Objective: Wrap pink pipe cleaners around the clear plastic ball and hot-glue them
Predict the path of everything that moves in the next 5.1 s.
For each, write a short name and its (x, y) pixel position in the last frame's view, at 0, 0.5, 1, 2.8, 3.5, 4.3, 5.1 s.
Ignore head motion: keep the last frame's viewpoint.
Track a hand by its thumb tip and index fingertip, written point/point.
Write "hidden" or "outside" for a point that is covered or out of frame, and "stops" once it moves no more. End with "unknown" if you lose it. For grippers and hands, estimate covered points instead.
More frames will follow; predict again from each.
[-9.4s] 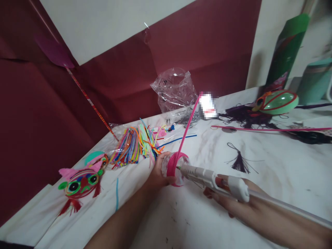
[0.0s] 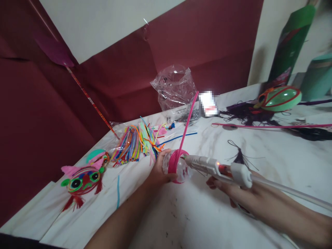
clear plastic ball wrapped in pink: (176, 165) (177, 166) (176, 165) (169, 162) (173, 163) (174, 164) (174, 166)
white hot glue gun: (221, 174) (222, 172) (220, 176) (258, 167) (265, 169) stops
pink pipe cleaner: (185, 129) (185, 129) (186, 128) (159, 133) (165, 130) (172, 127) (166, 136)
left hand: (178, 177)/(170, 152) (179, 178)/(170, 152) (179, 177)/(171, 152) (164, 163)/(160, 147) unknown

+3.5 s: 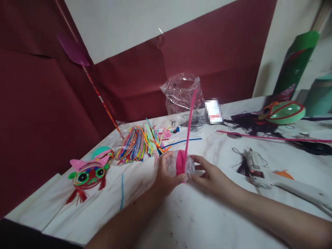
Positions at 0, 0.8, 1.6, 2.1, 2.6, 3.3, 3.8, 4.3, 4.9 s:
clear plastic ball wrapped in pink: (181, 165) (182, 165) (182, 167) (185, 170) (186, 168) (185, 170) (185, 171) (184, 173) (184, 174)
pink pipe cleaner: (174, 132) (182, 130) (175, 138) (186, 131) (213, 134) (212, 137) (212, 143) (251, 171) (237, 160)
right hand: (188, 174)/(186, 159) (191, 176)/(188, 158) (192, 172)/(185, 160) (189, 168)/(192, 171) (192, 164)/(195, 167) (191, 165)/(195, 167) (191, 163)/(194, 165) (196, 173)/(194, 177) (193, 171)/(193, 173)

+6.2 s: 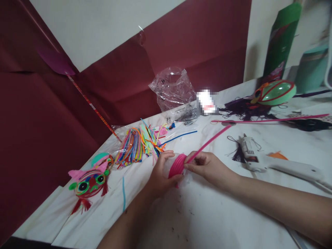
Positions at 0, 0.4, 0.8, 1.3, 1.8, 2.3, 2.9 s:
clear plastic ball wrapped in pink: (177, 169) (177, 169) (176, 169) (176, 167) (175, 169) (175, 171) (167, 163)
pink pipe cleaner: (207, 143) (200, 140) (187, 141) (179, 139) (177, 140) (179, 142) (154, 143)
left hand: (183, 176)/(174, 157) (183, 174)/(174, 157) (175, 171)/(171, 154) (172, 171)/(169, 153) (173, 175)/(170, 154) (174, 174)/(170, 156) (161, 155)/(159, 150)
right hand: (183, 166)/(185, 165) (183, 160)/(187, 163) (186, 155)/(186, 155) (186, 167)/(180, 156) (186, 169)/(179, 157) (186, 171)/(177, 158) (187, 169)/(178, 161)

